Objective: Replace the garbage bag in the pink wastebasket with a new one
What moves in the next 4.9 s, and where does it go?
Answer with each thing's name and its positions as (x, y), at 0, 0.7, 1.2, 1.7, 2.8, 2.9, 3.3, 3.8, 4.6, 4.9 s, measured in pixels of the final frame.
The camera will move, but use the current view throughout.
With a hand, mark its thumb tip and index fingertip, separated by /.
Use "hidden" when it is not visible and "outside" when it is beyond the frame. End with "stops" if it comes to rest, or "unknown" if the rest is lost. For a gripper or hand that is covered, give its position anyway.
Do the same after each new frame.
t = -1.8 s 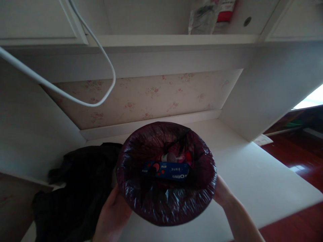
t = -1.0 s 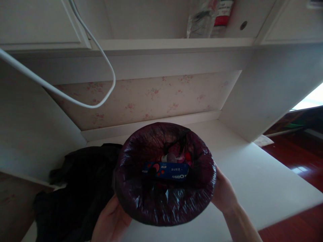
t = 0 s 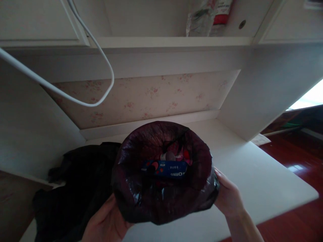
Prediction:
filled black garbage bag: (165, 173) (165, 171) (156, 159) (157, 152) (153, 143) (153, 143) (153, 145) (152, 143) (152, 142) (151, 136)
left hand: (119, 197)/(122, 183) (117, 165)/(121, 161) (113, 146)/(119, 143) (128, 134)/(133, 131) (124, 118)/(124, 117) (123, 116)/(123, 115) (128, 114)/(128, 113) (102, 122)/(101, 114) unknown
right hand: (213, 172)/(206, 165) (206, 150)/(203, 147) (193, 141)/(188, 139) (179, 130)/(178, 127) (174, 110)/(172, 109) (174, 108)/(172, 105) (168, 109)/(167, 110) (183, 114)/(181, 107) (222, 132)/(214, 122) (205, 122)/(207, 107)

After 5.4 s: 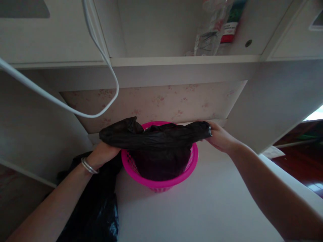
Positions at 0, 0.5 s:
left hand: (132, 140)/(131, 132) (153, 127)/(153, 118)
right hand: (193, 133)/(193, 131) (160, 144)/(157, 144)

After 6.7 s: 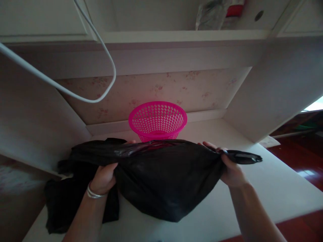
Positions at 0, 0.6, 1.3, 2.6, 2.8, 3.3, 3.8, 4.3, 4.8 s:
filled black garbage bag: (169, 176) (179, 205) (172, 198) (169, 207) (171, 210) (173, 201) (175, 206) (174, 210) (175, 204)
left hand: (122, 157)/(123, 157) (142, 153)/(146, 158) (162, 154)/(157, 146) (173, 175)/(172, 167) (171, 175)/(174, 178) (164, 166)/(165, 166) (168, 190)/(182, 181) (167, 189)/(180, 186) (162, 190)/(170, 185)
right hand: (220, 154)/(213, 151) (219, 148)/(213, 157) (185, 173)/(165, 159) (172, 171)/(174, 152) (182, 156)/(177, 136) (186, 158)/(184, 155) (182, 184)/(168, 165) (186, 184)/(174, 178) (181, 182)/(173, 172)

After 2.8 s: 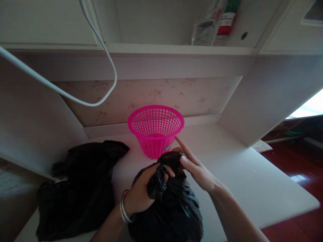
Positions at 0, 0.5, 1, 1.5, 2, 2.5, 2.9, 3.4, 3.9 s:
filled black garbage bag: (168, 208) (170, 200) (173, 204) (171, 209) (171, 202) (161, 198) (158, 195) (164, 201) (164, 195)
left hand: (168, 175)/(171, 178) (161, 167)/(162, 167) (165, 190)/(178, 182) (164, 189)/(176, 186) (159, 190)/(167, 184) (134, 174)/(139, 175) (139, 170)/(138, 177) (160, 180)/(162, 180) (163, 183)/(169, 181)
right hand: (179, 157)/(174, 138) (182, 158)/(180, 156) (179, 184)/(166, 165) (182, 184)/(171, 179) (178, 182)/(170, 172) (195, 172)/(192, 169) (195, 168)/(195, 161) (171, 188)/(170, 165) (158, 212)/(160, 200)

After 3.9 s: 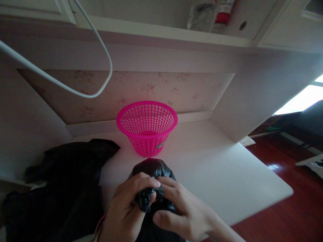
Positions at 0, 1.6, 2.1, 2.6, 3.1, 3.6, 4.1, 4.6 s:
filled black garbage bag: (154, 205) (223, 149) (217, 147) (220, 146) stops
empty black garbage bag: (61, 192) (61, 192) (61, 192) (61, 192) (61, 192) (61, 192) (62, 193) (81, 200)
left hand: (153, 190)/(160, 188) (149, 191)/(149, 195) (150, 192)/(149, 196) (149, 185)/(151, 189) (150, 187)/(150, 194) (124, 169)/(122, 167) (63, 151)/(68, 148) (83, 173)/(92, 163)
right hand: (147, 222)/(150, 207) (236, 133)/(236, 137) (224, 139)/(227, 136) (179, 174)/(179, 181) (150, 184)/(151, 193) (148, 185)/(151, 195) (149, 183)/(150, 193) (138, 178)/(140, 157)

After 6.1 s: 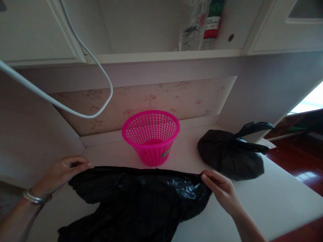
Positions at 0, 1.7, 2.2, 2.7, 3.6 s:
empty black garbage bag: (139, 203) (145, 210) (149, 200) (128, 195) (122, 187)
right hand: (202, 177)/(200, 179) (182, 188)/(188, 196) (196, 167)/(200, 169) (194, 178)/(182, 155) (192, 158)/(190, 156)

